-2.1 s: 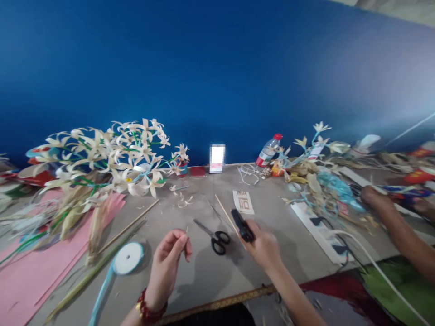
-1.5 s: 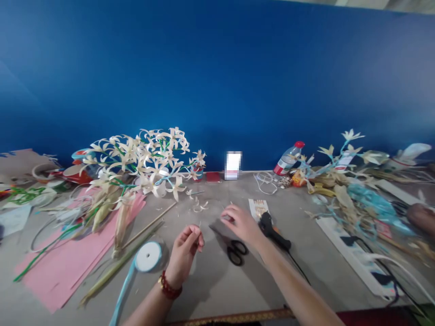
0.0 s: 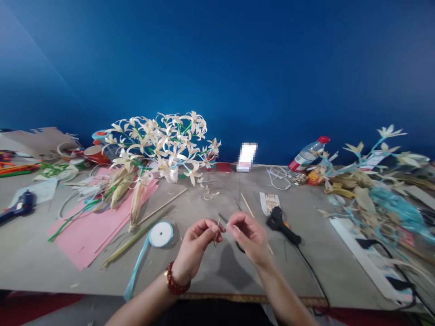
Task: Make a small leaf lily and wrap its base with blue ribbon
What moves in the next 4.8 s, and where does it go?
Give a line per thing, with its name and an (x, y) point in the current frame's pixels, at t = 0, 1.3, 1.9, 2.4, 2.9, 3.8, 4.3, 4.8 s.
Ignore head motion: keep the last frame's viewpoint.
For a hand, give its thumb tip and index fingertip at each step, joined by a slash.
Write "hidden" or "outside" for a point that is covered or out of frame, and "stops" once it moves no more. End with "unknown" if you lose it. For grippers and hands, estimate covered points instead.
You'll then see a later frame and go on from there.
right hand: (229, 223)/(229, 228) (226, 224)/(226, 228) (225, 226)/(224, 220) (226, 226)/(224, 221) (230, 229)/(228, 222) (224, 241)/(223, 236) (222, 238)/(221, 244) (220, 241)/(220, 242)

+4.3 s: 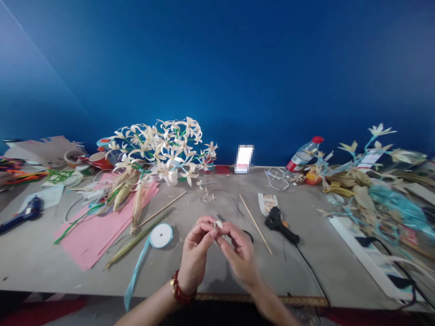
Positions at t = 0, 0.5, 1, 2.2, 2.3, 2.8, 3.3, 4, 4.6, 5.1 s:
black hot glue gun: (279, 225) (279, 225) (279, 225) (279, 225) (279, 225) (281, 221) (321, 206) (242, 244) (241, 247) (239, 248)
thin lily stem with stamen: (217, 231) (216, 233) (219, 233) (206, 223) (209, 223) (211, 224) (212, 224) (217, 230) stops
pale husk petal: (219, 224) (219, 220) (218, 220) (206, 212) (210, 213) (212, 214) (213, 214) (218, 219) stops
right hand: (218, 235)/(218, 241) (216, 238)/(217, 240) (218, 238)/(217, 244) (278, 220)/(279, 211) (282, 225)/(284, 214) (285, 231)/(282, 222) (316, 214)/(302, 212) (241, 254)/(239, 242) (243, 255)/(239, 243) (246, 256)/(239, 246)

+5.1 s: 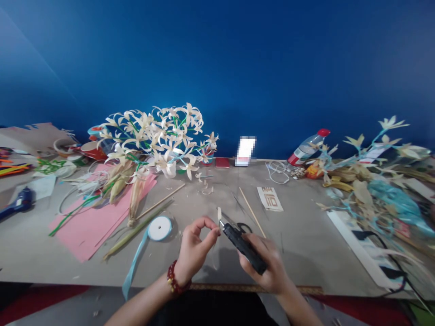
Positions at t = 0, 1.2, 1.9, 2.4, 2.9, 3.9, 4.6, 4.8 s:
black hot glue gun: (243, 247) (270, 220) (274, 220) stops
thin lily stem with stamen: (220, 226) (208, 225) (197, 218) (198, 217) (201, 221) (205, 222) stops
pale husk petal: (219, 214) (209, 212) (196, 207) (198, 205) (201, 209) (204, 208) stops
left hand: (217, 228)/(216, 233) (208, 225)/(205, 230) (196, 219)/(195, 224) (198, 216)/(197, 222) (200, 221)/(198, 227) (205, 223)/(205, 226) stops
right hand: (246, 251)/(240, 242) (271, 230)/(271, 221) (216, 188)/(212, 187) (214, 193)/(214, 187) unknown

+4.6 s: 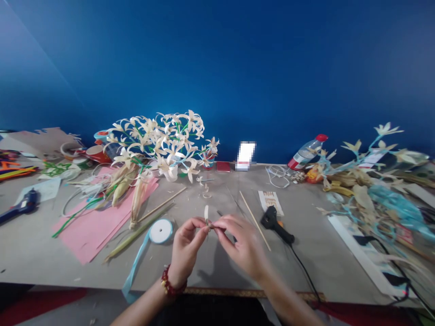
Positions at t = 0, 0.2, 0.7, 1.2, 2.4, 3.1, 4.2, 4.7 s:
thin lily stem with stamen: (207, 225) (208, 225) (208, 225) (215, 226) (215, 228) (217, 231) (197, 224) (199, 221)
pale husk petal: (206, 212) (206, 211) (207, 211) (214, 213) (215, 215) (217, 217) (199, 211) (202, 209)
pale husk petal: (211, 227) (212, 228) (212, 230) (220, 220) (218, 222) (223, 229) (196, 223) (199, 219)
left hand: (208, 227)/(207, 231) (208, 225)/(207, 229) (208, 224)/(207, 228) (213, 225)/(213, 231) (213, 228)/(213, 234) (214, 230)/(214, 237) (199, 223)/(200, 225) (201, 222)/(200, 224)
right hand: (220, 229)/(213, 228) (221, 226)/(217, 229) (221, 228)/(214, 230) (221, 220)/(220, 222) (223, 223)/(219, 219) (222, 226)/(222, 219) (243, 235)/(241, 235) (275, 229)/(277, 216)

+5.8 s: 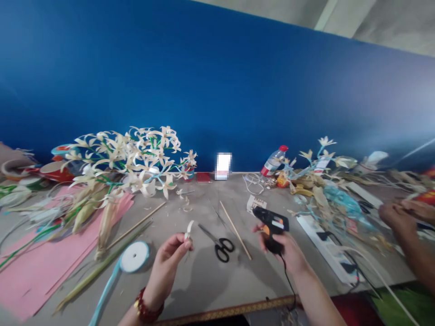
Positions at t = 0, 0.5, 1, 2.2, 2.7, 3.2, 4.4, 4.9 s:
black hot glue gun: (271, 225) (227, 260) (220, 261) hidden hidden hidden (256, 234) (256, 234)
thin lily stem with stamen: (188, 242) (192, 245) (190, 249) (190, 249) (190, 248) (189, 244) (165, 242) (186, 246)
pale husk petal: (190, 226) (194, 229) (194, 232) (195, 232) (194, 232) (192, 228) (166, 228) (188, 229)
pale husk petal: (187, 237) (189, 241) (189, 244) (188, 245) (188, 243) (187, 241) (162, 241) (181, 245)
pale husk petal: hidden hidden hidden hidden hidden hidden (185, 212) (193, 234)
left hand: (190, 241)/(189, 244) (193, 248)/(193, 250) (192, 252)/(192, 254) (193, 252)/(192, 252) (192, 251)/(191, 251) (191, 245)/(190, 249) (167, 243)/(169, 247) (186, 245)/(186, 250)
right hand: (272, 228)/(258, 228) (219, 268)/(216, 264) (213, 265)/(215, 268) unknown

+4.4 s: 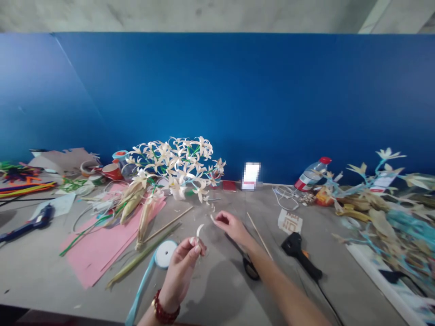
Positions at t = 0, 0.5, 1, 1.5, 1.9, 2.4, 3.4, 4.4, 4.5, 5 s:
thin lily stem with stamen: (198, 244) (219, 252) (220, 254) (220, 261) (223, 261) (225, 263) (224, 256) stops
pale husk petal: (199, 230) (220, 235) (220, 232) (224, 235) (227, 236) (229, 237) (225, 239) stops
pale husk petal: (195, 242) (213, 250) (214, 249) (214, 241) (217, 243) (219, 245) (216, 252) (218, 256) stops
pale husk petal: (213, 218) (225, 240) (229, 249) (234, 249) (231, 249) (231, 248) stops
left hand: (200, 245)/(201, 249) (219, 250)/(218, 255) (219, 250)/(218, 251) (221, 254)/(222, 260) (224, 257)/(227, 266) (226, 259)/(230, 268) (223, 257)/(223, 260) (222, 254)/(224, 260) stops
right hand: (215, 220)/(217, 223) (224, 247)/(228, 252) (226, 250)/(225, 249) (232, 247)/(231, 250) (230, 246)/(229, 249) (231, 247)/(228, 249) (232, 256)/(230, 256) (231, 266)/(222, 252) stops

